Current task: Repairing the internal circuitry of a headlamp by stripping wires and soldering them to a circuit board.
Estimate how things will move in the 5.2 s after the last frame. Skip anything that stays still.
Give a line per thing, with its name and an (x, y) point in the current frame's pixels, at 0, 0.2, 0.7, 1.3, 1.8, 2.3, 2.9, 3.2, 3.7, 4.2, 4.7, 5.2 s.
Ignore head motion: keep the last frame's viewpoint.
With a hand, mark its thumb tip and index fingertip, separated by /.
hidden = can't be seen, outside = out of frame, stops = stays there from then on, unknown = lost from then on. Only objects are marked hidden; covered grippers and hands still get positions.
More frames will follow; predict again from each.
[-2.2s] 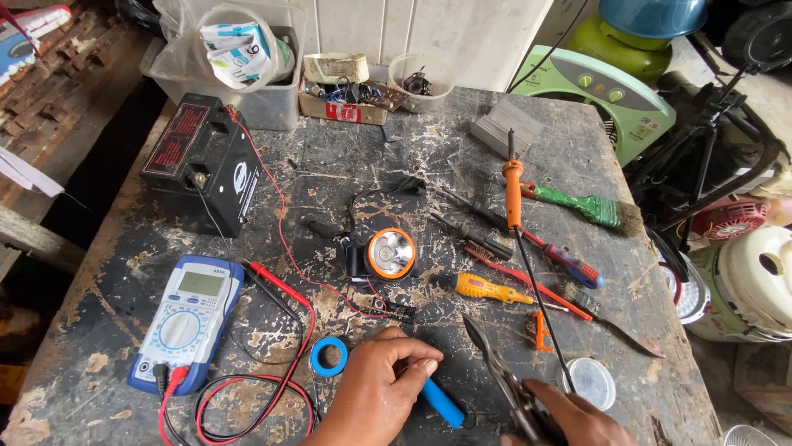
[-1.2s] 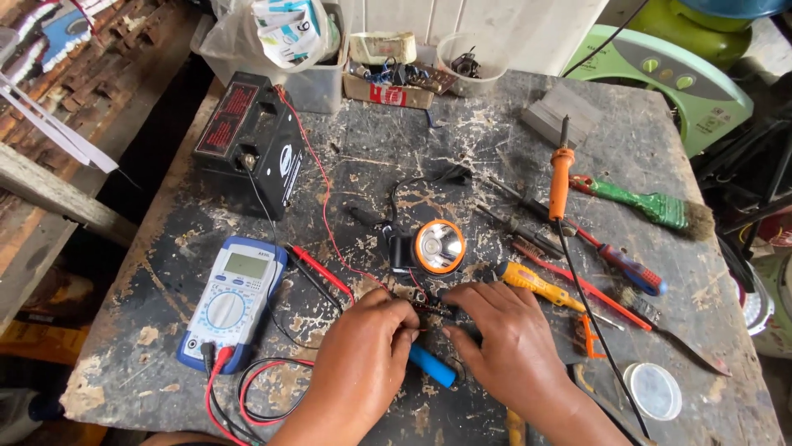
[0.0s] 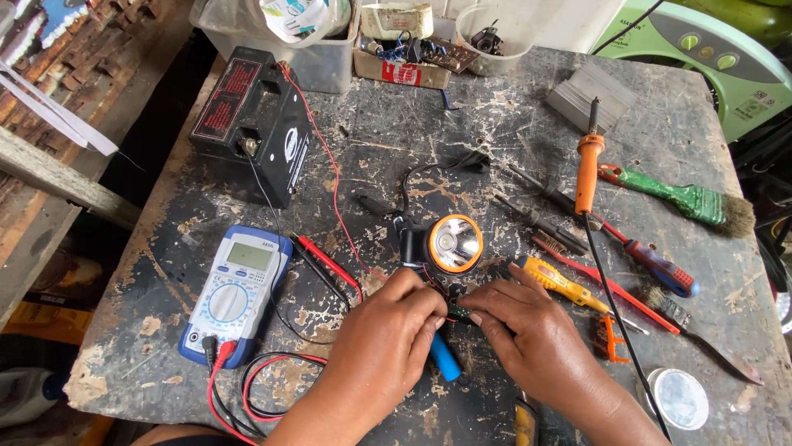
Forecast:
left hand: (439, 318)/(440, 316) (449, 317)/(444, 312) (447, 313)/(445, 307) (448, 314)/(441, 312) (446, 312)/(439, 311) (417, 306)/(413, 314) (415, 315)/(416, 302) (419, 313)/(418, 310) (429, 304)/(426, 305) (435, 300)/(433, 295) (434, 297)/(430, 294) (426, 313)/(425, 320)
right hand: (476, 314)/(459, 307) (477, 315)/(458, 304) (475, 326)/(460, 312) (469, 322)/(463, 318) (471, 318)/(466, 315) (454, 331)/(455, 310) (471, 320)/(460, 311) (453, 332)/(454, 307) (456, 330)/(450, 308) stops

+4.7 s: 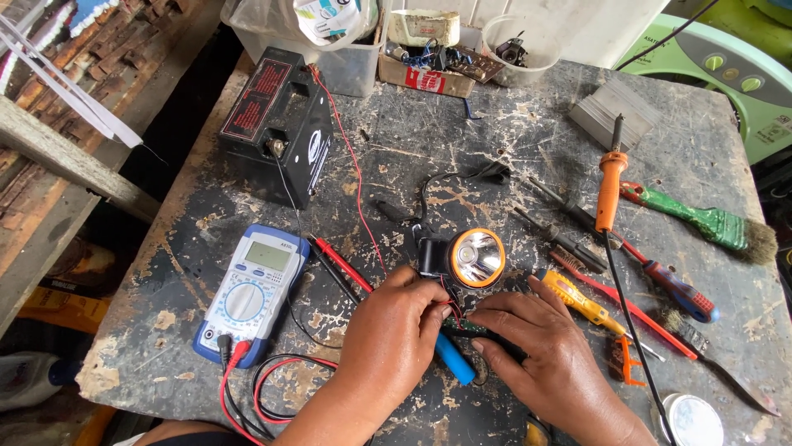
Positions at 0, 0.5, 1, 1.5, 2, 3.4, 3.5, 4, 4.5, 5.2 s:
blue cylindrical battery with wires: (454, 359) (451, 362) (447, 364) (451, 365) (452, 371) (469, 378) (472, 382) (468, 384) (466, 385) (462, 387)
orange soldering iron: (610, 183) (610, 183) (610, 183) (610, 183) (610, 183) (610, 183) (610, 183) (610, 183) (610, 183) (628, 181)
left hand: (450, 307)/(446, 303) (443, 323)/(441, 330) (435, 333)/(433, 334) (439, 340)/(441, 324) (439, 339)/(447, 340) (465, 329)/(463, 329) (468, 331)/(465, 329) (461, 335)/(461, 330) (458, 329)/(461, 329) (456, 330)/(456, 346)
right hand: (475, 340)/(467, 319) (476, 339)/(468, 319) (476, 338)/(468, 316) (477, 335)/(469, 317) (479, 338)/(470, 315) (483, 336)/(476, 319) (484, 335)/(477, 321) (482, 336)/(473, 317) (485, 347)/(477, 315) (639, 220)/(609, 185)

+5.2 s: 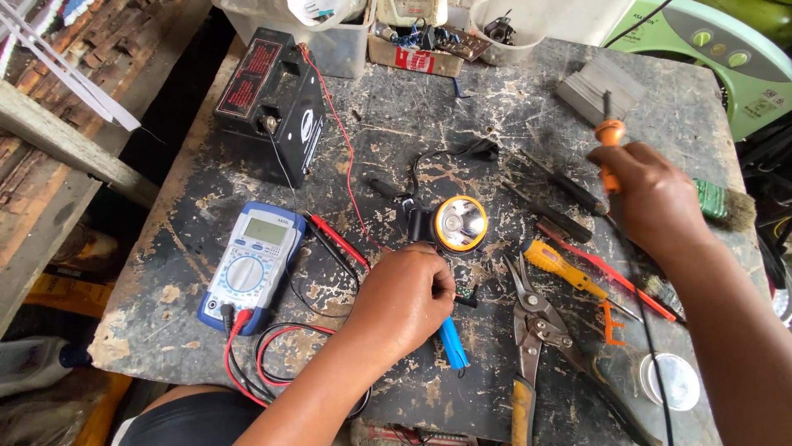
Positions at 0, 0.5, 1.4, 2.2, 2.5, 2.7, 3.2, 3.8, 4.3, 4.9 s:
orange soldering iron: (610, 151) (717, 268) (639, 368) (623, 381) (624, 378) (641, 334) (515, 277) (512, 279) (510, 281) (506, 284)
black headlamp with orange rim: (459, 223) (459, 223) (459, 223) (465, 240) (466, 240) (468, 225) stops
left hand: (446, 293)/(446, 308) (446, 294)/(446, 303) (447, 298)/(446, 305) (436, 300)/(436, 308) (437, 301)/(439, 309) (437, 303)/(437, 307) (436, 315)/(438, 314) (436, 304)/(442, 299) (431, 296)/(441, 299) (438, 303)/(435, 302)
right hand: (620, 188)/(592, 155) (694, 286)/(702, 261) (643, 402)/(636, 368) (651, 431)/(626, 370) (655, 442)/(635, 373) (616, 386)/(587, 354) (467, 324)/(497, 273) (478, 323)/(491, 278) (481, 325)/(490, 277) (478, 330)/(485, 278)

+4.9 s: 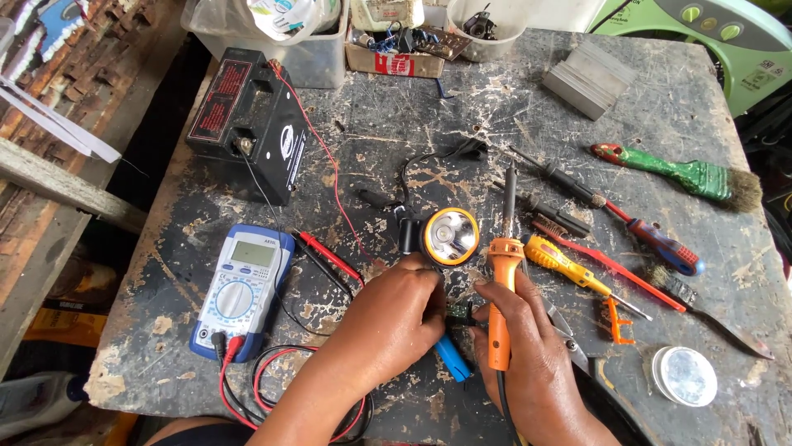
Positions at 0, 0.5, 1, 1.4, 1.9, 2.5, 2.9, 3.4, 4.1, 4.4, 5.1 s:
orange soldering iron: (502, 290) (504, 292) (514, 301) (603, 342) (626, 369) (568, 371) (553, 390) (562, 365) (609, 376) (593, 368) (593, 369)
left hand: (433, 315)/(431, 314) (434, 316)/(430, 312) (432, 317)/(431, 316) (431, 317)/(434, 319) (436, 315)/(438, 319) (457, 340)/(462, 273) (459, 351)/(438, 250) (445, 357)/(452, 359) (421, 323)/(436, 308) (429, 327)/(438, 312) (428, 334)/(427, 318)
right hand: (478, 339)/(479, 286) (477, 337)/(481, 293) (485, 333)/(497, 299) (591, 365)/(595, 320) (639, 382)/(624, 354) (499, 395)/(549, 389) (531, 406)/(472, 336) (497, 379)/(535, 375) (624, 384)/(604, 356) (609, 376)/(586, 346) (603, 375)/(582, 346)

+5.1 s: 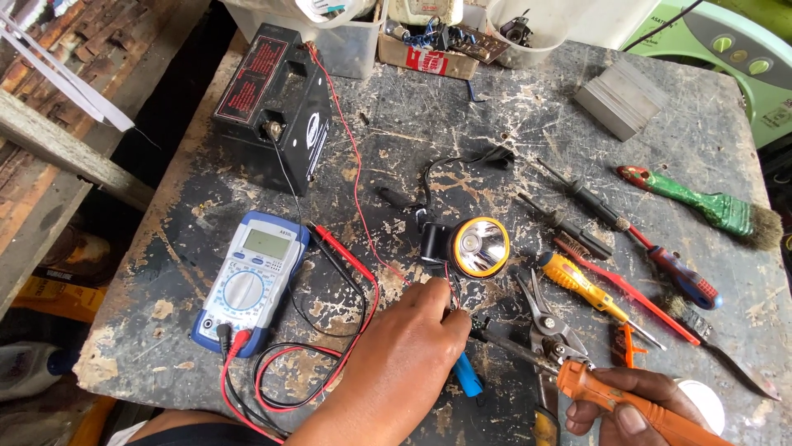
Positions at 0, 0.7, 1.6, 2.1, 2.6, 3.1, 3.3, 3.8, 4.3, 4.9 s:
tin snips with yellow handle: (553, 342) (553, 342) (553, 342) (553, 342) (561, 350) (587, 327) (569, 308) stops
orange soldering iron: (611, 398) (601, 397) (612, 407) (597, 415) (584, 421) (642, 400) (629, 370) (653, 237) (591, 321) (576, 336)
yellow screwdriver: (582, 285) (582, 285) (582, 285) (582, 285) (582, 285) (590, 259) (583, 256) stops
red toothbrush: (632, 291) (632, 291) (632, 291) (632, 291) (632, 291) (660, 270) stops
blue and red screwdriver: (684, 276) (684, 276) (684, 276) (684, 276) (684, 276) (706, 228) (698, 237) stops
small orange plastic bracket: (630, 346) (630, 346) (630, 346) (630, 346) (630, 346) (642, 296) stops
round clear plastic lid: (700, 403) (700, 403) (700, 403) (700, 403) (700, 403) (721, 315) stops
dark wire brush: (715, 351) (715, 351) (715, 351) (715, 351) (715, 351) (743, 293) (736, 291) stops
left hand: (443, 346)/(444, 329) (441, 347)/(443, 328) (441, 350)/(446, 324) (471, 334)/(462, 309) (468, 336)/(457, 311) (465, 337)/(454, 300) (467, 331)/(457, 298) (464, 331)/(458, 306) (458, 330)/(456, 311) (450, 326)/(450, 328)

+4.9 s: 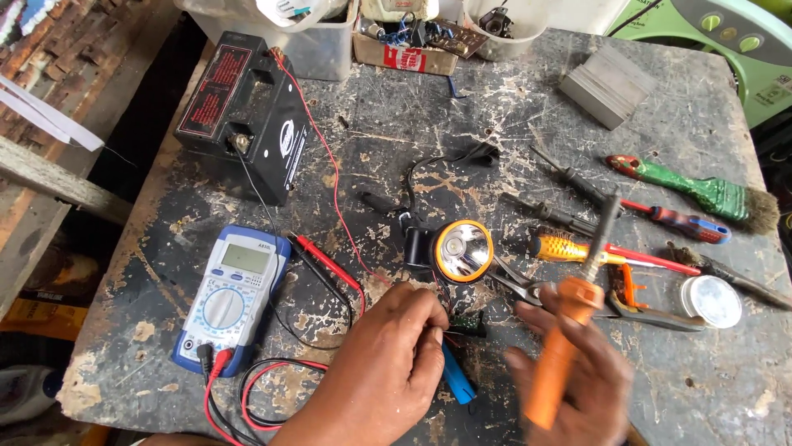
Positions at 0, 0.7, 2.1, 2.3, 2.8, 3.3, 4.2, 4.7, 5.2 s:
orange soldering iron: (563, 339) (645, 368) (612, 367) (613, 369) (613, 375) (640, 383) (527, 329) (522, 328) (520, 328)
left hand: (434, 334)/(434, 336) (447, 333)/(444, 325) (431, 339)/(439, 324) (431, 339)/(440, 322) (439, 338)/(442, 321) (446, 336)/(447, 311) (444, 333)/(442, 319) (448, 340)/(440, 324) (441, 348)/(439, 345)
right hand: (508, 360)/(574, 325) (649, 383)/(633, 351) (594, 381)/(584, 348) (593, 384)/(584, 353) (591, 386)/(587, 362) (630, 394)/(617, 364) (475, 356)/(508, 315) (480, 348)/(498, 309) (479, 351)/(498, 310)

